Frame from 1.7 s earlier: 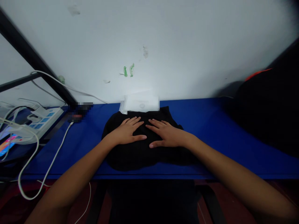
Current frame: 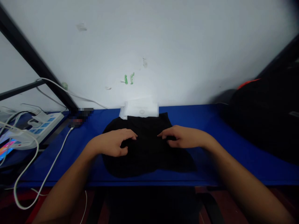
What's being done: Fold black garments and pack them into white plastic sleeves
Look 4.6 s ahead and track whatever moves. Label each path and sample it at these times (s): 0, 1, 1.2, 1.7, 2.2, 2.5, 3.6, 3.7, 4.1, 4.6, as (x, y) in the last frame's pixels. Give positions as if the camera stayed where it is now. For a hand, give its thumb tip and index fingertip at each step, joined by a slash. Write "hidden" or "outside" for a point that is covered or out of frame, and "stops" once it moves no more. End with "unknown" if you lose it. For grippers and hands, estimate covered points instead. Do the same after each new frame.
small black garment: hidden (144, 126) (144, 126) (144, 125) (144, 129) (140, 130) (140, 130) (140, 130) (140, 129) (138, 127)
left hand: (126, 150)/(136, 143) (132, 126)/(131, 118) (133, 126)/(133, 119) (129, 123)/(130, 118) (128, 121)/(127, 118) (120, 123)/(120, 118) (121, 137)/(118, 133) (120, 137)/(116, 134) (121, 128)/(118, 128) (119, 125)/(115, 124)
right hand: (169, 143)/(161, 142) (162, 127)/(159, 118) (162, 126)/(158, 116) (163, 120)/(161, 119) (165, 130)/(169, 132) (161, 132)/(166, 133) stops

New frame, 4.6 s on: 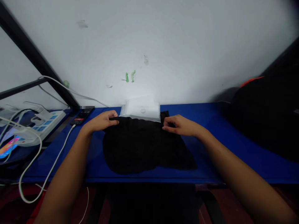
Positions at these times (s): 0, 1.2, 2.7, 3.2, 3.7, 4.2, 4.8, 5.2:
small black garment: (139, 125) (143, 126) (145, 124) (144, 122) (146, 131) (149, 127) stops
left hand: (120, 123)/(116, 121) (137, 126)/(138, 124) (143, 135)/(145, 123) (138, 128)/(141, 123) (150, 137)/(145, 126) (140, 117)/(140, 117) (139, 119)/(139, 118) (134, 120)/(135, 120)
right hand: (163, 129)/(166, 130) (158, 139)/(154, 136) (155, 142)/(148, 134) (153, 136)/(147, 127) (156, 134)/(147, 126) (159, 132)/(154, 126) stops

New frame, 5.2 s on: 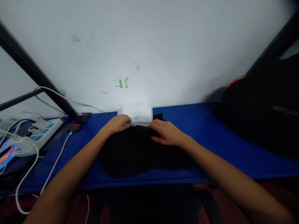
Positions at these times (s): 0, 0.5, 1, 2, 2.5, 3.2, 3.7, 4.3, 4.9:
white plastic sleeve: (137, 116) (140, 116) (140, 119) (135, 122) (134, 123) (135, 123) (138, 126) (137, 125) (142, 122)
left hand: (130, 124)/(130, 124) (131, 123)/(134, 123) (131, 133)/(140, 127) (134, 140)/(144, 123) (137, 140)/(147, 122) (138, 139)/(149, 123) (142, 144)/(158, 128) (139, 142)/(154, 125) (137, 133)/(144, 121)
right hand: (152, 137)/(148, 130) (154, 137)/(147, 135) (151, 137)/(145, 134) (151, 133)/(142, 128) (145, 136)/(138, 128) (143, 135)/(137, 130) (141, 137)/(136, 132) (143, 136)/(138, 132) (146, 130)/(139, 126)

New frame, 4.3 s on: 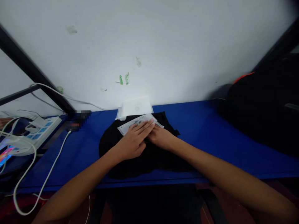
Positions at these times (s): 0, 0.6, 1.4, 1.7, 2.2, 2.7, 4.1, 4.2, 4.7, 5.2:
white plastic sleeve: (139, 123) (144, 120) (147, 120) (147, 121) (144, 120) (144, 124) (167, 108) stops
left hand: (141, 141)/(157, 123) (139, 132)/(146, 120) (141, 130)/(143, 130) (142, 131)/(142, 134) (130, 122)/(132, 125) (137, 129)/(139, 125) (146, 147)/(144, 133) (146, 147)/(144, 133) (143, 174)/(153, 151) (138, 163)/(139, 154)
right hand: (145, 135)/(140, 131) (148, 129)/(141, 125) (146, 130)/(144, 130) (146, 131)/(143, 133) (165, 110)/(163, 110) (157, 122)/(152, 118) (168, 115)/(162, 111) (169, 114)/(164, 110) (166, 114)/(163, 109) (155, 170)/(156, 155)

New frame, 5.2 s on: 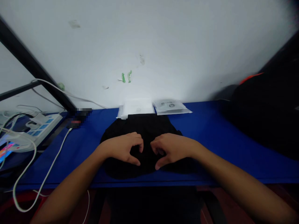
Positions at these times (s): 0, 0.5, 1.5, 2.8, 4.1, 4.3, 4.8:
left hand: (139, 164)/(141, 154) (140, 142)/(140, 137) (128, 124)/(127, 118) (134, 133)/(133, 131) (121, 126)/(121, 125) (124, 132)/(121, 131) (123, 132)/(122, 127)
right hand: (157, 171)/(157, 155) (165, 144)/(159, 145) (162, 121)/(159, 117) (166, 129)/(166, 124) (163, 131)/(163, 128) stops

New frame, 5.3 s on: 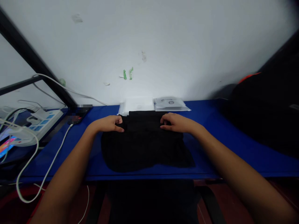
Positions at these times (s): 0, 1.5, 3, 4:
small black garment: (143, 121) (140, 121) (142, 120) (138, 116)
left hand: (124, 130)/(120, 126) (119, 123)/(116, 118) (126, 116)/(123, 116) (126, 115)/(121, 110)
right hand: (162, 127)/(162, 125) (161, 127)/(162, 125) (157, 131)/(158, 126) (157, 130)/(155, 122)

